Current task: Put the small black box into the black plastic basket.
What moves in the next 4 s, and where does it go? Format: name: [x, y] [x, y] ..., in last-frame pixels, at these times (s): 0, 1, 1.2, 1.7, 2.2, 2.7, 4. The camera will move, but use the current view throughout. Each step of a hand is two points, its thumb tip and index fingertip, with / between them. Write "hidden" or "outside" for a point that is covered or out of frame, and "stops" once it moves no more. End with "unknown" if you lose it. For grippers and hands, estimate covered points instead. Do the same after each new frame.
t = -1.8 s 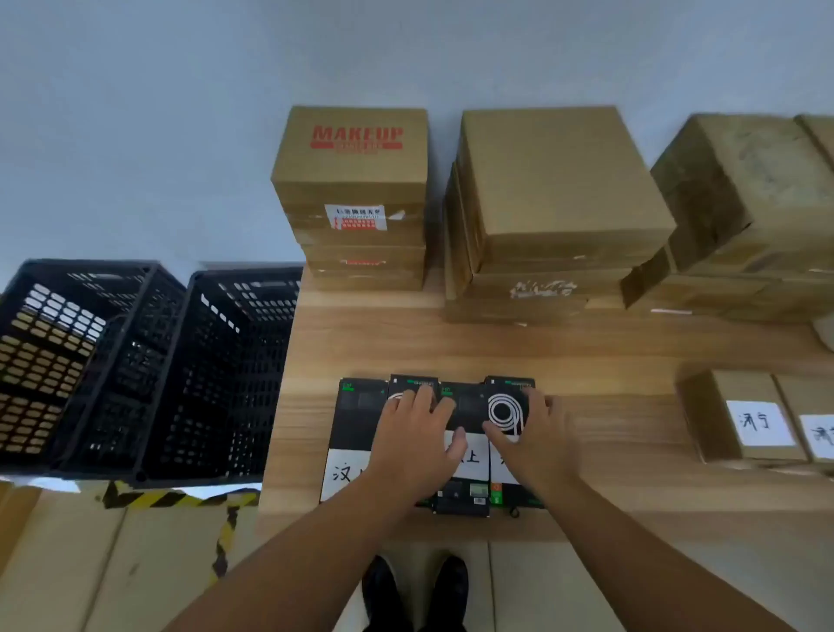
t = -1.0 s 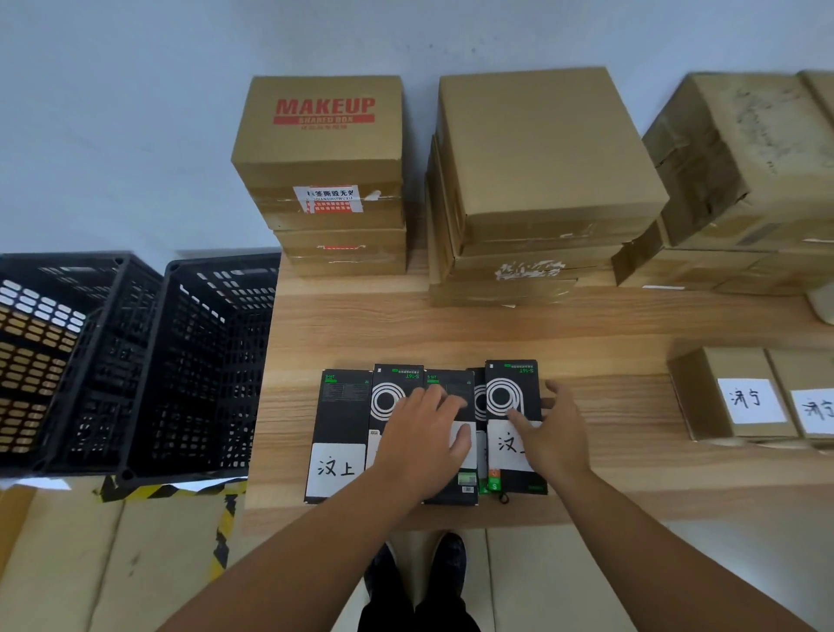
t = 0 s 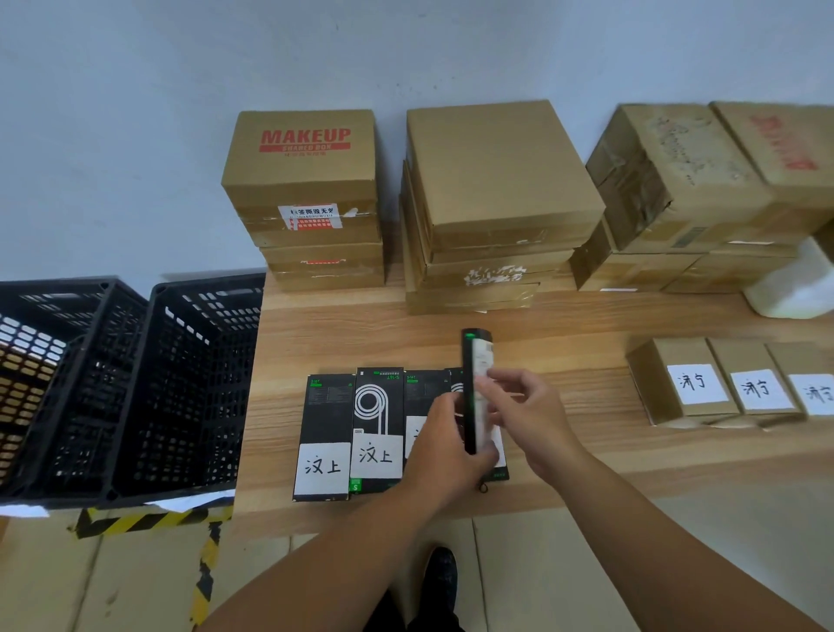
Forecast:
small black cable box: [477, 391] [297, 435] [223, 476] outside outside outside outside
left hand: [494, 442]/[473, 402] [239, 476]/[245, 463] [139, 561]/[146, 536] outside outside outside outside
right hand: [480, 382]/[490, 373] [352, 463]/[348, 437] [286, 496]/[285, 463] outside/[55, 624] outside outside outside

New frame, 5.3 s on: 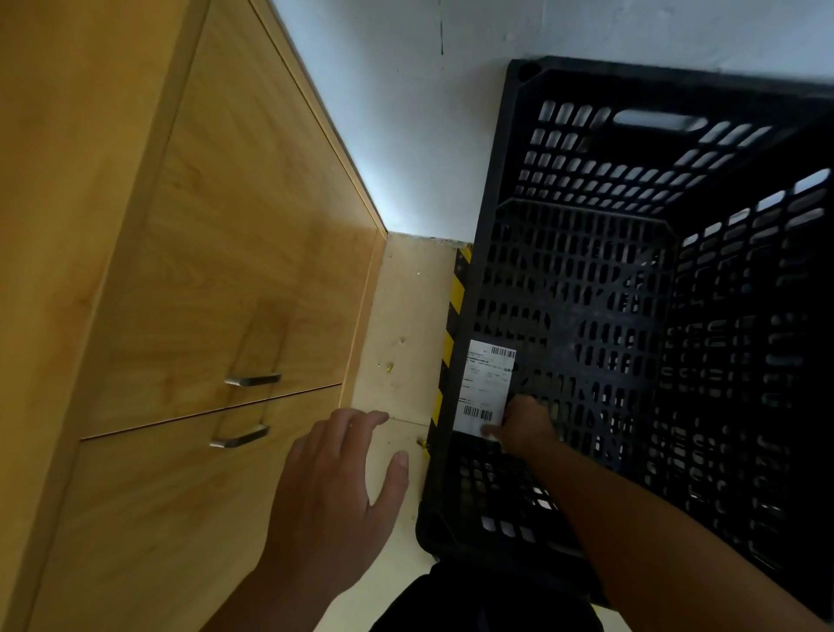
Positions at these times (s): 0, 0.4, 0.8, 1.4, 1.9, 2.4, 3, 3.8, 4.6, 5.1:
left hand: [399, 452]/[387, 421] [427, 526]/[402, 433] unknown
right hand: [484, 436]/[501, 421] [576, 451]/[608, 408] unknown

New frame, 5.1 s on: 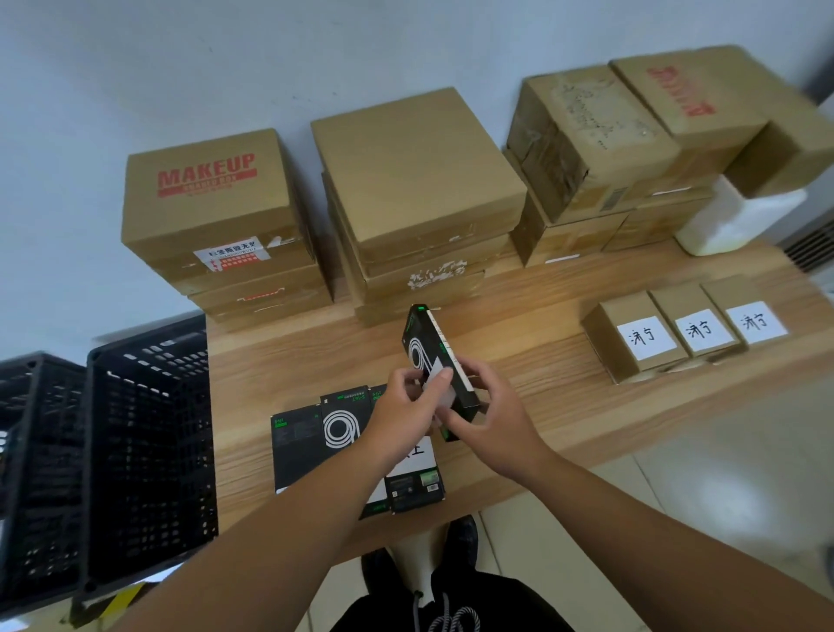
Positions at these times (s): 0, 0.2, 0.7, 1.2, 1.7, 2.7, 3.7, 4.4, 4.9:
small black cable box: [439, 366] [421, 371] [384, 366] [262, 446] outside outside outside outside outside
left hand: [446, 368]/[429, 373] [427, 378]/[421, 377] [349, 390]/[366, 380] [188, 560]/[181, 551] outside outside outside outside outside
right hand: [436, 407]/[450, 357] [433, 401]/[430, 370] [405, 391]/[410, 375] [296, 452]/[296, 437] outside outside outside outside outside

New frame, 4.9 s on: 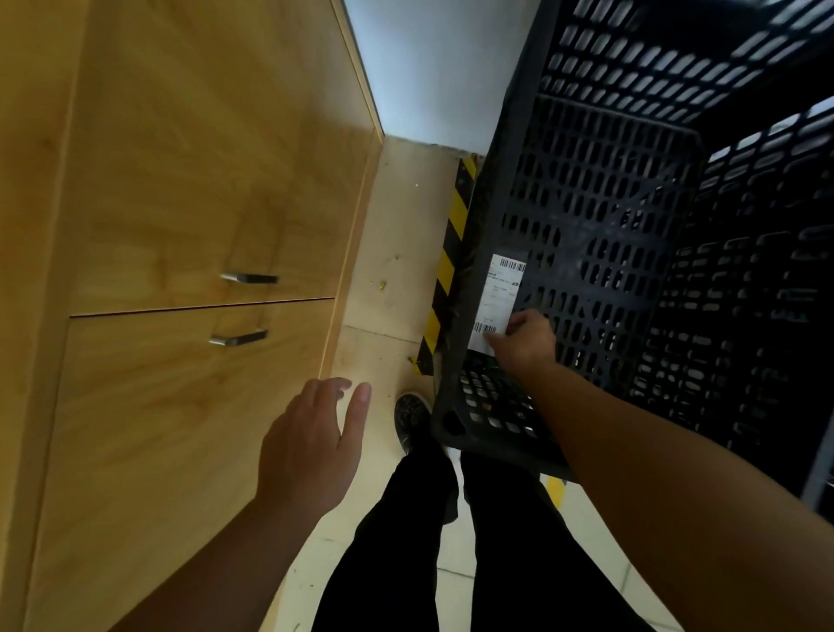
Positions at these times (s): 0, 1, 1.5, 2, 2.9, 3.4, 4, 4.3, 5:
left hand: [363, 390]/[356, 386] [814, 501]/[657, 309] unknown
right hand: [492, 338]/[510, 326] outside unknown

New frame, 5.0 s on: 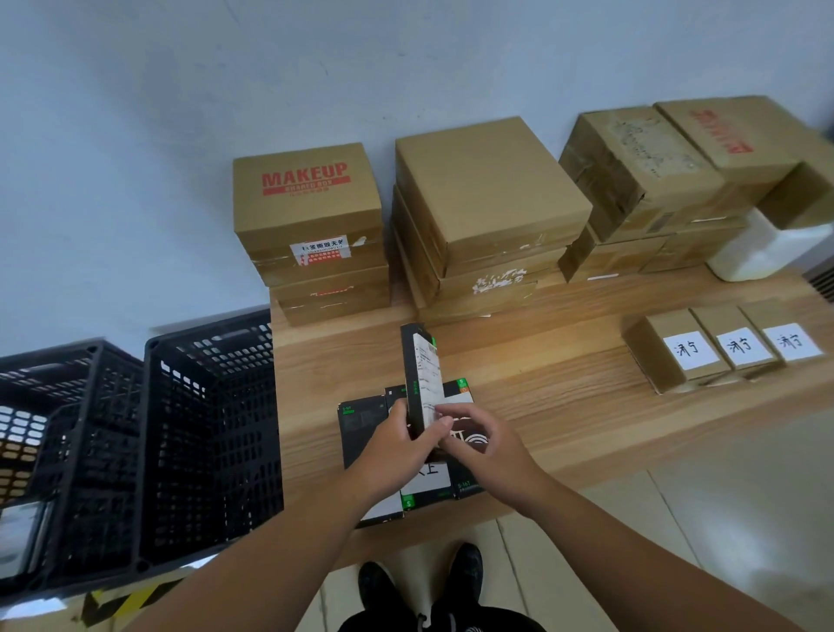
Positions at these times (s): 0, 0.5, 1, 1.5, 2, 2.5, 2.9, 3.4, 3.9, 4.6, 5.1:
small black box with white label: [422, 384] [384, 399] [329, 446] [199, 575] outside outside outside outside outside outside outside
left hand: [441, 417]/[431, 400] [373, 419]/[378, 406] [277, 535]/[272, 530] outside outside outside outside outside outside outside outside
right hand: [441, 430]/[438, 410] [416, 426]/[413, 407] [368, 454]/[359, 437] [251, 570]/[237, 557] outside outside outside outside outside outside outside

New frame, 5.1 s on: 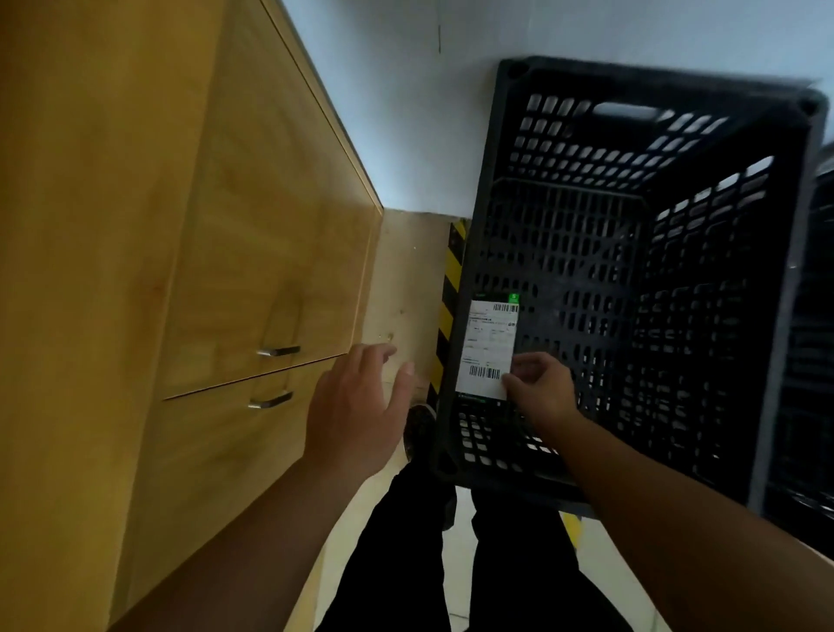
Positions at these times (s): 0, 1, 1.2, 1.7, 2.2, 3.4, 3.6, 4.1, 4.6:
left hand: [406, 362]/[397, 348] [385, 374]/[373, 355] [410, 378]/[393, 337] outside unknown
right hand: [506, 379]/[515, 366] [501, 393]/[520, 365] [530, 388]/[558, 343] outside unknown

